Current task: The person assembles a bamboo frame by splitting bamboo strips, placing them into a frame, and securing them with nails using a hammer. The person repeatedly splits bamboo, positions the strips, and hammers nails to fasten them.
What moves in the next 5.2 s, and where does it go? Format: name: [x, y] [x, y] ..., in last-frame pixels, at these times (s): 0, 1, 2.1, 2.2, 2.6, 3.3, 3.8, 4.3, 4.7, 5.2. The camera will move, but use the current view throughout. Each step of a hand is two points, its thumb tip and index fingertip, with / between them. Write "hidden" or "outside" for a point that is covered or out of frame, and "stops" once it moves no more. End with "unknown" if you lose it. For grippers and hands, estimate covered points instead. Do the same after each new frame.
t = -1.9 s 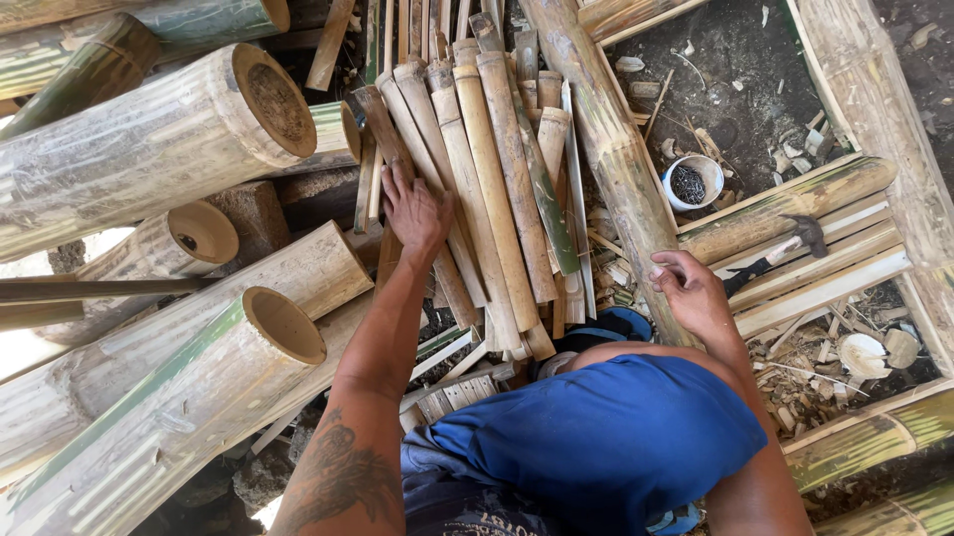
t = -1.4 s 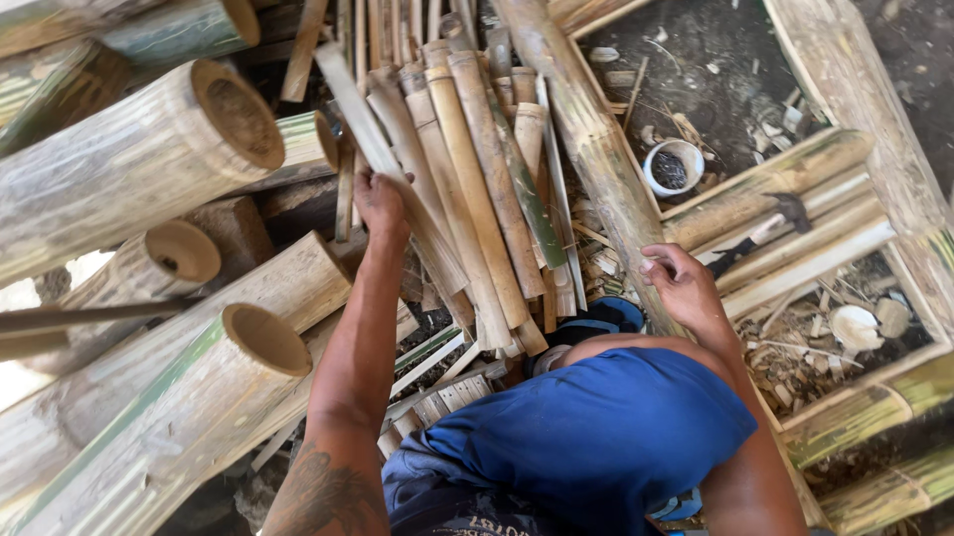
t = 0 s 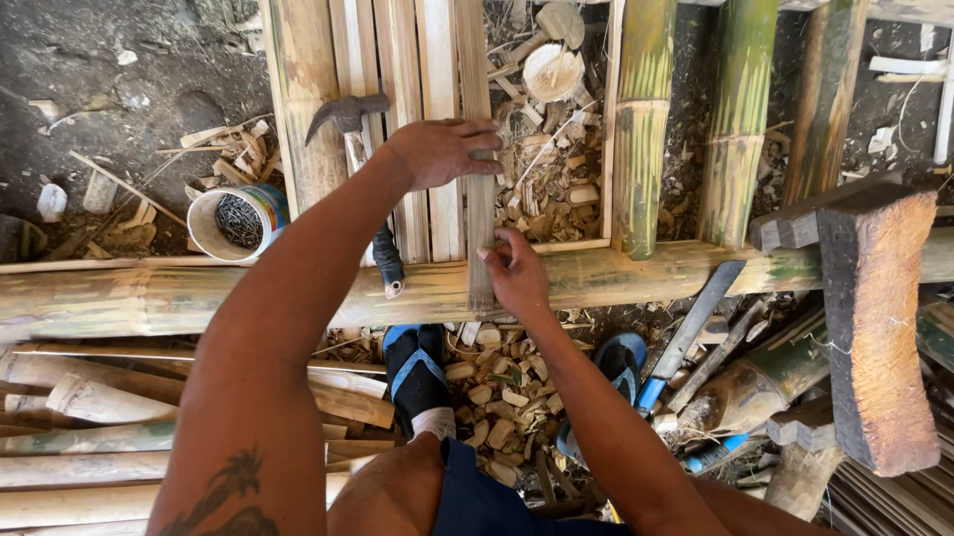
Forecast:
grey-brown bamboo strip: [477, 149] [476, 142] [592, 202] [612, 224] [719, 274] [733, 290] [787, 359] [796, 369] [768, 342] [737, 310]
machete with blue handle: [690, 335] [690, 335] [699, 337] [729, 346] outside [899, 306] outside outside [943, 313] [873, 327]
left hand: [450, 168]/[502, 169] [479, 259]/[509, 217] [688, 234]/[665, 187] [710, 235]/[677, 205] [842, 316]/[790, 286] [824, 321]/[786, 281] [759, 381]/[750, 357] [782, 388]/[780, 363] [729, 368]/[729, 355] [716, 326]/[743, 289]
right hand: [481, 253]/[498, 233] [524, 204]/[520, 202] [663, 374]/[691, 368] [689, 389]/[712, 383] [826, 400]/[875, 399] [821, 382]/[838, 378] [879, 386]/[907, 397] [881, 382]/[915, 387] [841, 376]/[868, 384] [798, 357]/[795, 359]

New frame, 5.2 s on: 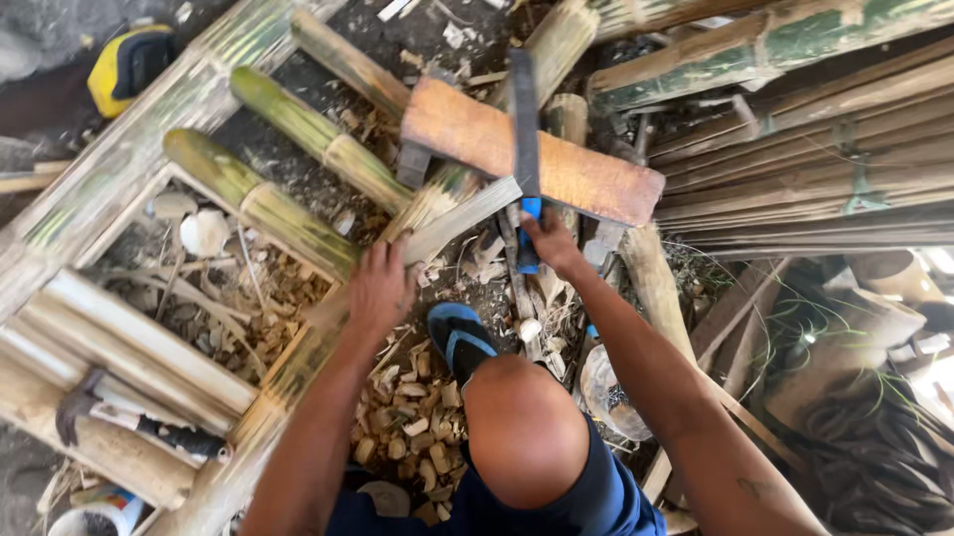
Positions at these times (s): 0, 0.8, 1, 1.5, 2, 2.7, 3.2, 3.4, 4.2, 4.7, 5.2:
grey-brown bamboo strip: [417, 249] [110, 345] [137, 353] [139, 349] [139, 344] [142, 350] [110, 370] [69, 404] [411, 253] [430, 248] [430, 245]
machete with blue handle: [526, 156] [525, 183] [525, 183] [525, 183] [525, 183] [525, 183] [525, 183] [525, 183] [538, 164] [535, 161] [523, 158]
left hand: [419, 270]/[404, 236] [30, 471]/outside outside outside outside outside [35, 508]/[46, 495] [180, 393]/[177, 381] [443, 232]/[469, 221] [463, 222]/[491, 217] [456, 220]/[489, 215]
right hand: [523, 215]/[535, 213] [210, 362]/[207, 350] [222, 374]/[223, 359] [230, 377]/[232, 359] [230, 378]/[232, 361] [228, 378]/[232, 353] [206, 367]/[209, 351] [207, 330]/[211, 327] [520, 238]/[531, 230] [553, 233]/[570, 220] [544, 234]/[561, 227]

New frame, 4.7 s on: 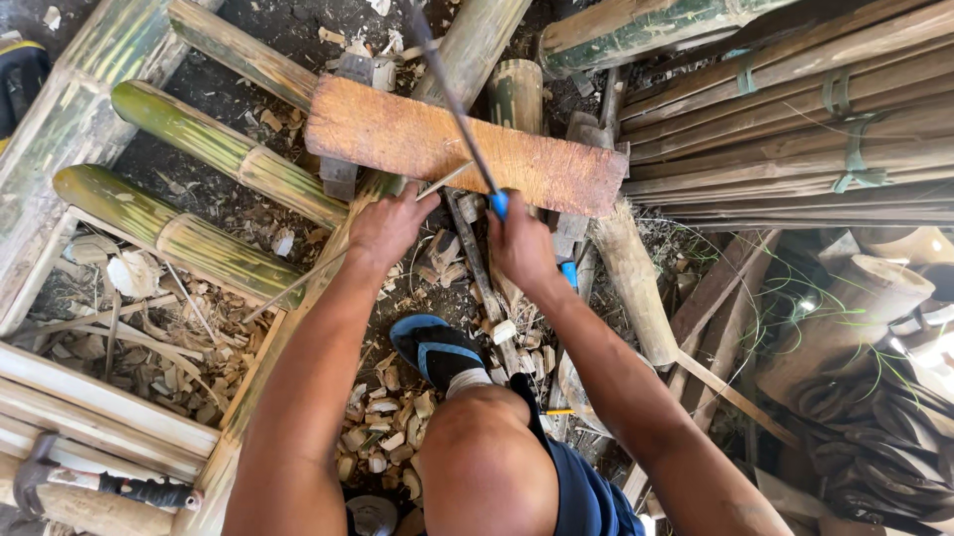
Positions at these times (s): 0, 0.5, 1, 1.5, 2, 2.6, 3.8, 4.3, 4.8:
grey-brown bamboo strip: [361, 241] [359, 238] [354, 239] [361, 237] [336, 226] [104, 334] [82, 407] [47, 432] [65, 417]
machete with blue handle: [462, 127] [450, 124] [449, 129] [456, 114] [465, 150] [486, 219] stops
claw hammer with black grip: [101, 482] [101, 482] [101, 482] [101, 482] [101, 482] [101, 482] [100, 489] [197, 397] [252, 396]
left hand: [398, 204]/[431, 194] [389, 204]/[427, 192] [388, 205]/[426, 188] [395, 200]/[427, 185] [403, 203]/[401, 165] [104, 437]/[133, 404] [88, 511]/[88, 507] [152, 474]/[144, 471] [199, 454]/[200, 447]
right hand: [494, 207]/[511, 190] [487, 208]/[504, 198] [486, 209]/[501, 193] [496, 204]/[511, 191] [479, 227]/[486, 218] [237, 333]/[239, 316] [189, 413]/[187, 393] [198, 458]/[198, 421] [259, 436]/[256, 417]

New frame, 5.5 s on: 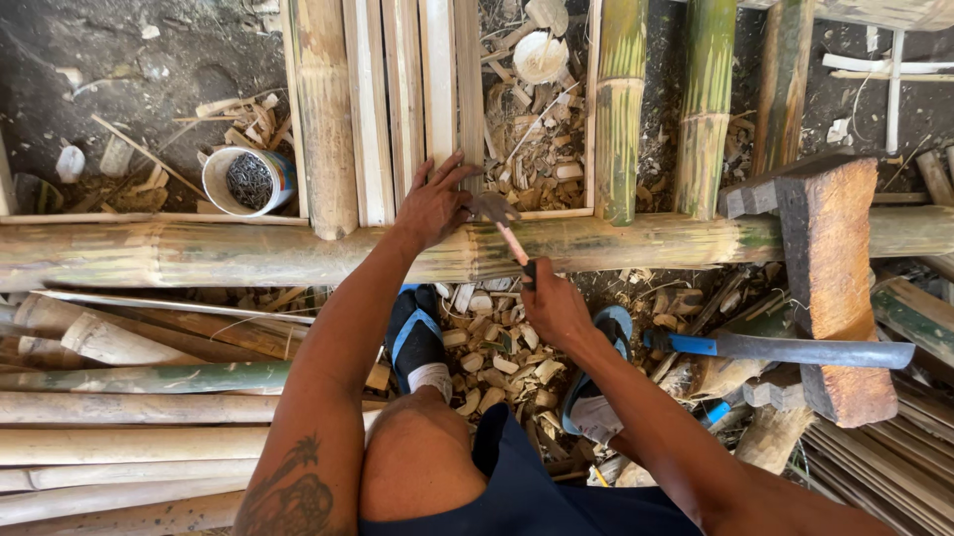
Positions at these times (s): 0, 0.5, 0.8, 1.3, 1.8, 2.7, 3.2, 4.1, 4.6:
grey-brown bamboo strip: [470, 104] [467, 102] [465, 102] [462, 105] [458, 78] stops
claw hammer with black grip: [516, 249] [515, 254] [517, 250] [515, 255] [399, 145] [452, 81] [519, 15] outside outside
left hand: [466, 221]/[469, 214] [456, 202]/[475, 187] [452, 200]/[476, 178] [455, 199]/[471, 167] [243, 151]/[247, 147] [312, 44]/[318, 32] outside [488, 58]/outside [484, 70]/[459, 7]
right hand: [527, 285]/[533, 278] [518, 281]/[528, 270] [522, 279]/[529, 269] [529, 289]/[539, 280] [404, 169]/[419, 163] [447, 112]/[458, 119] [515, 36]/[524, 50] [503, 14]/[511, 15] outside

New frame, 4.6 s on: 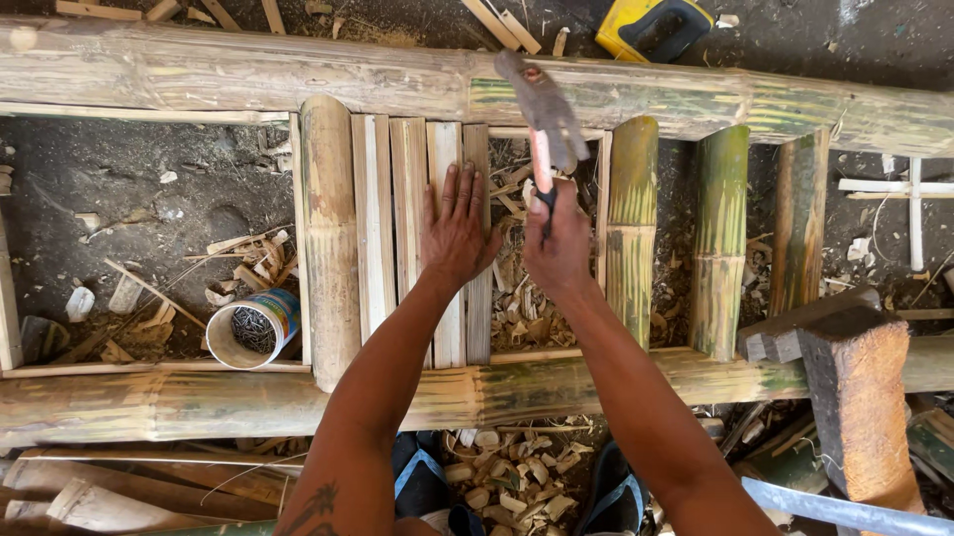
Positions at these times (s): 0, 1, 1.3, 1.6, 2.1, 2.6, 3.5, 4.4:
pale-faced bamboo strip: hidden hidden hidden hidden outside outside outside [520, 265]
claw hammer with black grip: [543, 164] [543, 176] [505, 178] [443, 219] [423, 256] stops
left hand: [499, 230]/[476, 171] [500, 228]/[474, 176] [464, 246]/[448, 212] [394, 338]/[394, 325] outside outside outside [496, 307]/[546, 307]
right hand: [533, 192]/[538, 189] [525, 205]/[532, 196] [500, 220]/[514, 209] [430, 296]/[446, 267] [291, 519]/[285, 501] outside outside/[271, 533] [529, 376]/[539, 353]

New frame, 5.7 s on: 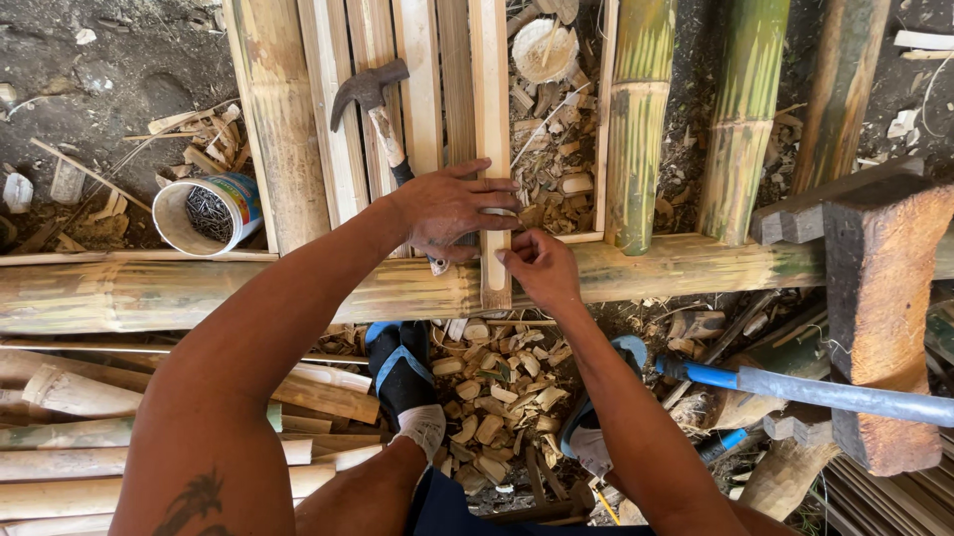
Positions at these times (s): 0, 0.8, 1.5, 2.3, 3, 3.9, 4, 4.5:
pale-faced bamboo strip: [492, 146] [505, 135] [728, 257] [750, 310] [760, 324] [819, 385] [785, 382] [795, 364]
machete with blue handle: [820, 392] [820, 392] [817, 385] outside [950, 352] outside outside outside
left hand: [472, 255]/[513, 224] [518, 264]/[559, 218] [824, 322]/[807, 277] [870, 364]/[840, 313] [863, 370]/[865, 309] [813, 401]/[819, 379] [788, 399]/[789, 380] [775, 379]/[787, 364]
right hand: [498, 254]/[513, 254] [534, 258]/[542, 253] [733, 375]/[730, 378] [901, 442]/[943, 441] [849, 417]/[858, 422] [915, 400]/[937, 407] [910, 395]/[940, 404] [926, 398]/[952, 409]

